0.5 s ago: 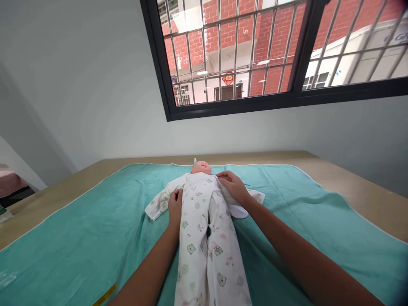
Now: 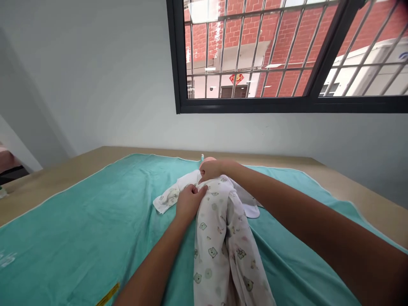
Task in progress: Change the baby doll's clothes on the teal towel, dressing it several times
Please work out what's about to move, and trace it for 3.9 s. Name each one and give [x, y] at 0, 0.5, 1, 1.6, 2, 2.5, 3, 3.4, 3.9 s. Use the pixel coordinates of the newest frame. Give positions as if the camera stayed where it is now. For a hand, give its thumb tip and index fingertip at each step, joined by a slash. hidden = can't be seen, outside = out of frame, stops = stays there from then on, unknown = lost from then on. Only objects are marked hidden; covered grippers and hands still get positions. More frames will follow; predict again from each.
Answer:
white patterned baby pants: [223, 234] [223, 246] [227, 245] [246, 262] [239, 260] [238, 258] [227, 253] [234, 262] [228, 254]
left hand: [205, 186]/[195, 197] [206, 191]/[197, 201] outside outside outside outside outside [226, 238]/[217, 231] [203, 210]/[203, 220]
right hand: [200, 182]/[206, 179] [199, 171]/[200, 172] outside outside outside outside outside outside outside

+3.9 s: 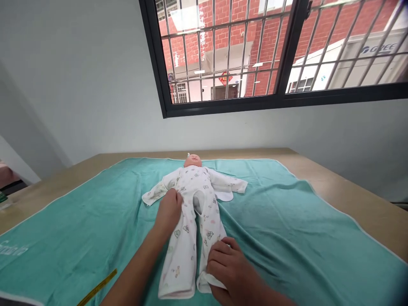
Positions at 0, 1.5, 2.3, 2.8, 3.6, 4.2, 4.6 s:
white patterned baby pants: [194, 223] [185, 224] [194, 225] stops
left hand: [179, 194]/[179, 201] [177, 192]/[173, 185] [174, 190]/[167, 191] [172, 184]/[163, 184] [156, 178]/[157, 181] [179, 181]/[180, 180] [185, 183]/[183, 184]
right hand: [212, 283]/[214, 281] [178, 173]/[182, 171] [230, 191]/[234, 188] [241, 184]/[244, 185] [232, 188]/[234, 189] [229, 193]/[234, 196] [223, 172]/[228, 175]

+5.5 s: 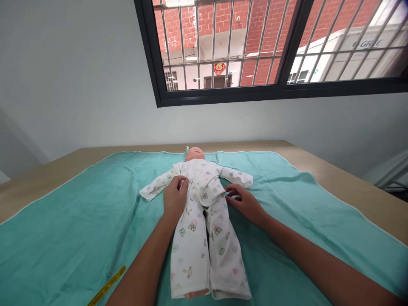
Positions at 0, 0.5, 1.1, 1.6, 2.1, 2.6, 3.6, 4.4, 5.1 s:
left hand: [187, 180]/[187, 182] [238, 220]/[242, 199] [217, 192]/[220, 193] [224, 196]/[227, 198] [223, 208]/[235, 201] [225, 206]/[230, 200] [176, 180]/[178, 188] [186, 181]/[188, 179] [183, 185]/[183, 184]
right hand: [226, 197]/[225, 191] [225, 194]/[224, 197] [231, 190]/[232, 191] [224, 198]/[226, 196] [229, 205]/[226, 204] [230, 209]/[231, 213] [193, 182]/[189, 184] [178, 166]/[179, 163] [191, 154]/[190, 156]

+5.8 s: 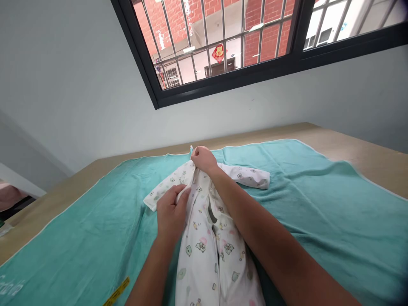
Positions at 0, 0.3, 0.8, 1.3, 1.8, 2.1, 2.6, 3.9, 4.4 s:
white patterned baby shirt: [201, 180] [197, 181] [195, 184] [196, 180] [202, 187] [200, 191] [201, 193] [203, 186] [202, 184]
left hand: [188, 190]/[189, 190] [205, 202]/[209, 198] [180, 194]/[183, 185] [188, 219]/[189, 216] [189, 215]/[189, 214] [190, 212]/[190, 216] [181, 211]/[177, 225] [187, 216]/[188, 223] [197, 220]/[198, 204]
right hand: [196, 157]/[195, 159] [195, 158]/[192, 158] [190, 156]/[189, 158] [202, 164]/[201, 162] [181, 177]/[180, 174] [177, 179]/[186, 187] [181, 176]/[185, 182] [239, 215]/[239, 219] [234, 209]/[229, 208]

